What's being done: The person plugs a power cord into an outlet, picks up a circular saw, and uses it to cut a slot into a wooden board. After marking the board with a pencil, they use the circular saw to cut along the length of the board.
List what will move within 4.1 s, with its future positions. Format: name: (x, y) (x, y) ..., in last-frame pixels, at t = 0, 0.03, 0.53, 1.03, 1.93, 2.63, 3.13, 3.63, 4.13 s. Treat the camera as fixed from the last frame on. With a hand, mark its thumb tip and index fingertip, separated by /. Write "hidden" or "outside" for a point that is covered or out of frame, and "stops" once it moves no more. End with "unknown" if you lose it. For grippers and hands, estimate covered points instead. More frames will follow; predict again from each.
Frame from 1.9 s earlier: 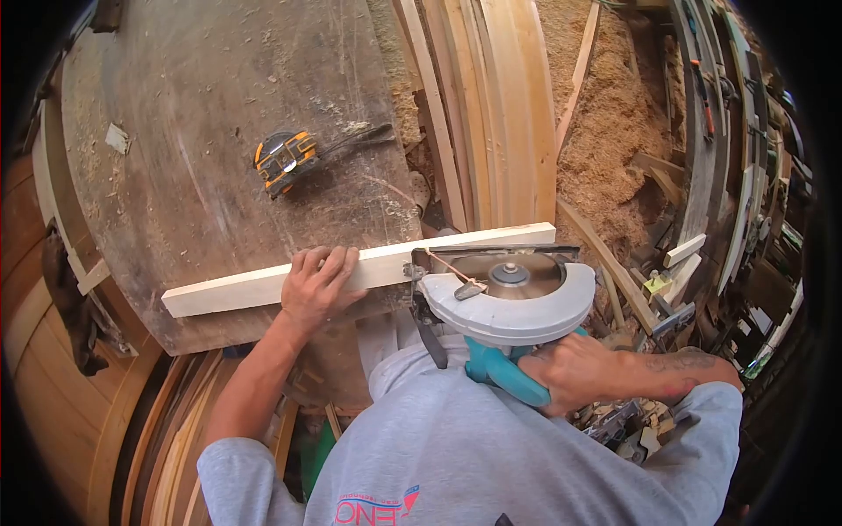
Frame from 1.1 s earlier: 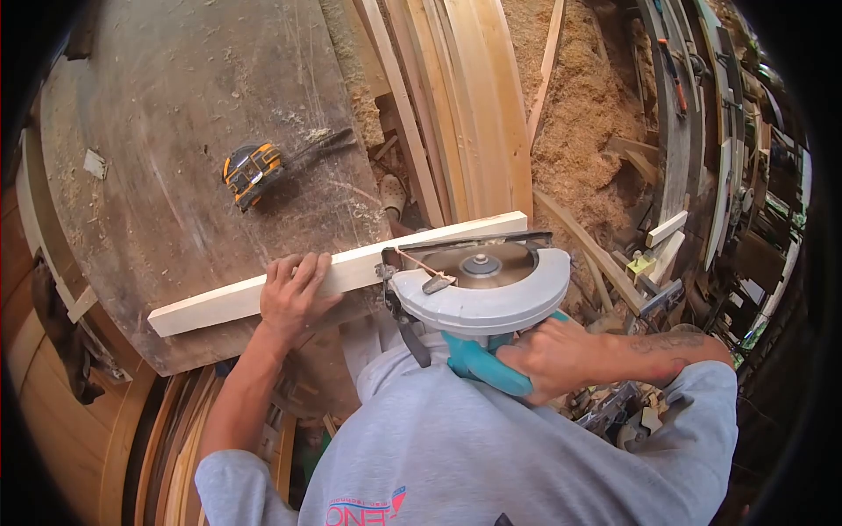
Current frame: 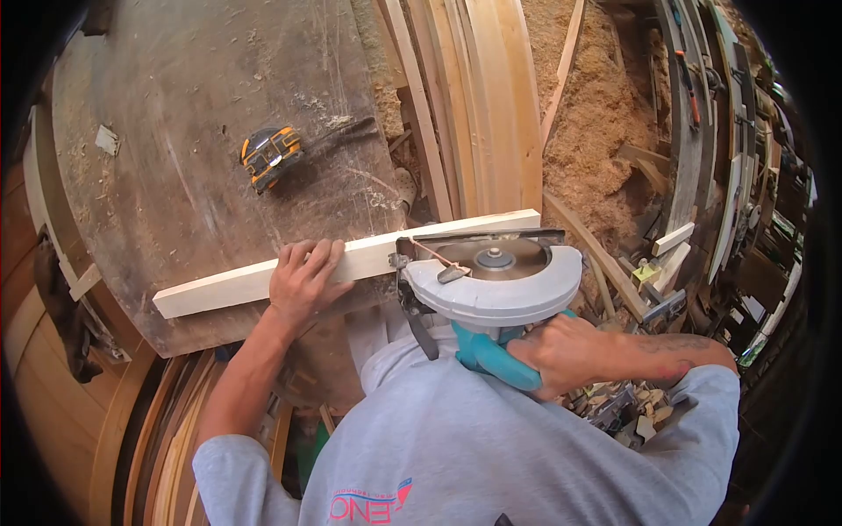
teal and gray circular saw: (493, 297) (494, 298) (492, 297) (492, 296) (493, 296) (493, 295) (492, 304) (545, 373) (542, 410)
right hand: (530, 372)/(531, 356) (530, 372)/(530, 357) (533, 371)/(532, 356) (537, 370)/(533, 353) (531, 372)/(535, 357) (537, 373)/(535, 354) (533, 384)/(522, 366) (536, 443)/(533, 428) (512, 462)/(520, 453)

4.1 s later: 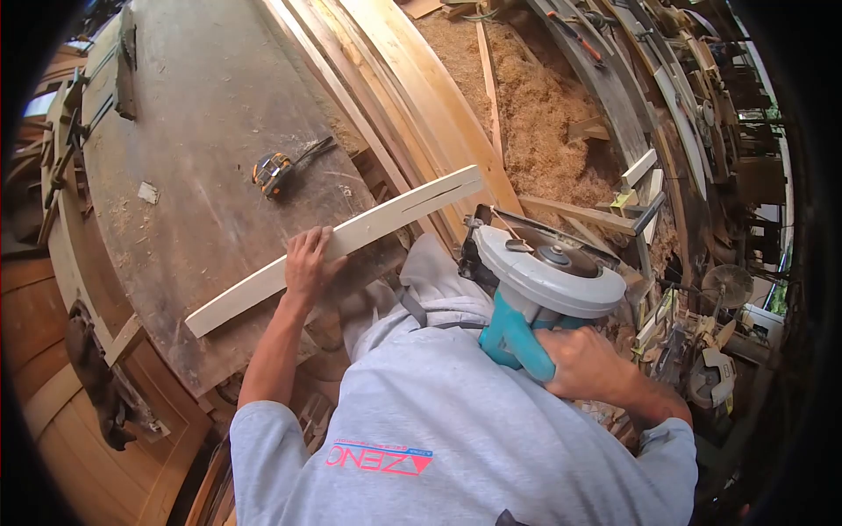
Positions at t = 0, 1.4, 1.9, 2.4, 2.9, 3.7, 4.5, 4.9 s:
teal and gray circular saw: (539, 289) (517, 301) (536, 304) (548, 288) (555, 276) (592, 243) (444, 252) (195, 200)
pale slotted wooden board: (337, 242) (311, 196) (318, 208) (333, 224) (323, 232) (334, 222) (176, 369) (206, 424)
left hand: (340, 256)/(328, 225) (302, 245)/(268, 204) (313, 202)/(323, 212) (344, 219)/(334, 225) (333, 224)/(326, 197) (365, 213)/(342, 190) (139, 367)/(174, 344) (189, 433)/(210, 412)
right hand: (544, 366)/(545, 349) (525, 356)/(521, 342) (526, 362)/(530, 344) (535, 351)/(540, 338) (540, 345)/(548, 331) (572, 305)/(575, 297) (467, 273)/(461, 255) (198, 217)/(194, 210)

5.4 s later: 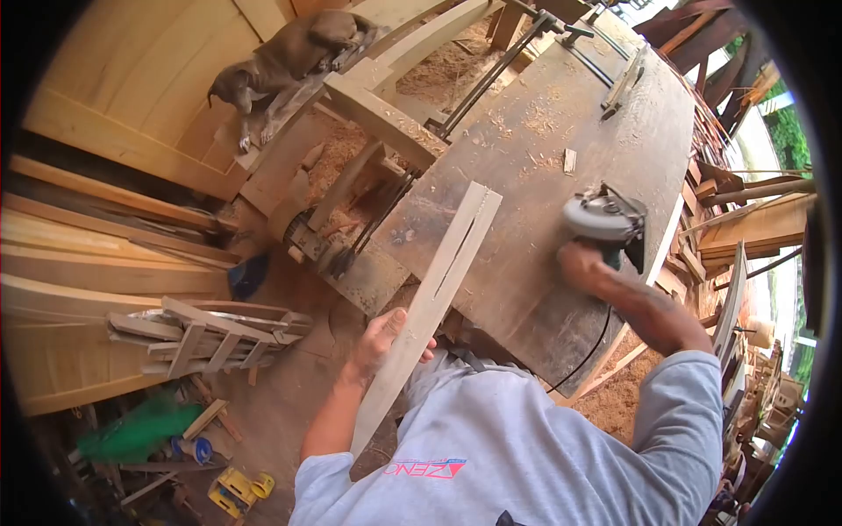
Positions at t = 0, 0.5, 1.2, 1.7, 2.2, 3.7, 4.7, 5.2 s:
teal and gray circular saw: (606, 224) (582, 240) (592, 241) stops
pale slotted wooden board: (425, 317) (500, 276) (566, 348) (547, 348) (559, 354) (556, 364) stops
yellow pencil: hidden hidden hidden (684, 521) (582, 429) (568, 428) (570, 431) (562, 419)
left hand: (400, 307)/(426, 320) (480, 277)/(488, 296) (566, 367)/(585, 346) (541, 363)/(567, 351) (571, 390)/(583, 387) (546, 370)/(565, 363) stops
right hand: (571, 260)/(569, 260) (543, 274)/(545, 266) outside (681, 525)/(689, 522) (586, 428)/(586, 425) (578, 425)/(574, 419) (582, 428)/(573, 423) (573, 415)/(566, 411)

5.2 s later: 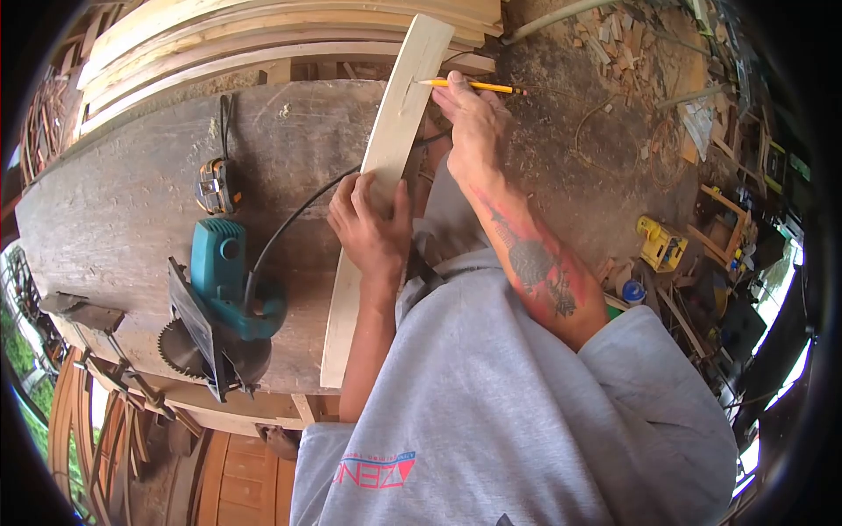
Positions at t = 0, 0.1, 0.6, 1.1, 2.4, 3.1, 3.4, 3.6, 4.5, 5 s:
pale slotted wooden board: (379, 184) (378, 185) (374, 191) (374, 191) (363, 205) (280, 238) (296, 186) (310, 181) (330, 304) (361, 332)
yellow pencil: (472, 85) (465, 97) (461, 118) (457, 121) (556, 10) hidden hidden hidden hidden hidden
left hand: (401, 182)/(369, 168) (401, 182)/(370, 169) (402, 182)/(370, 169) (402, 183)/(369, 170) (380, 187)/(349, 161) (224, 229)/(289, 180) (249, 179)/(298, 154) (289, 171)/(326, 151) (308, 230)/(338, 226) (361, 284)/(333, 274)
right hand: (455, 70)/(450, 77) (452, 81)/(445, 87) (442, 102)/(436, 106) (439, 110)/(433, 114) outside unknown

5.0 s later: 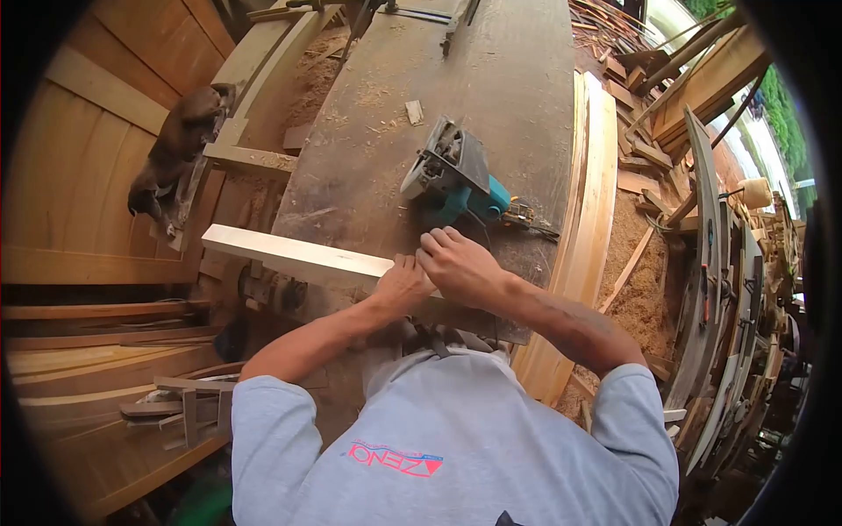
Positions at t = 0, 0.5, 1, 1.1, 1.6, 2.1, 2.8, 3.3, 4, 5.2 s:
teal and gray circular saw: (454, 175) (457, 171) (578, 240) (621, 287) (646, 352) (621, 327) (622, 310) (618, 314) stops
pale slotted wooden board: (368, 270) (369, 285) (390, 296) (396, 307) (502, 289) (506, 287) (512, 293) stops
left hand: (419, 285)/(432, 266) (402, 302)/(406, 268) (385, 311)/(397, 280) (391, 320)/(406, 291) (500, 306)/(516, 277) (487, 295)/(499, 267) stops
right hand: (441, 264)/(432, 250) (448, 216)/(446, 204) (602, 309)/(586, 283) (637, 345)/(626, 318) (647, 404)/(641, 384) (618, 398)/(610, 368) (611, 377)/(610, 367) stops

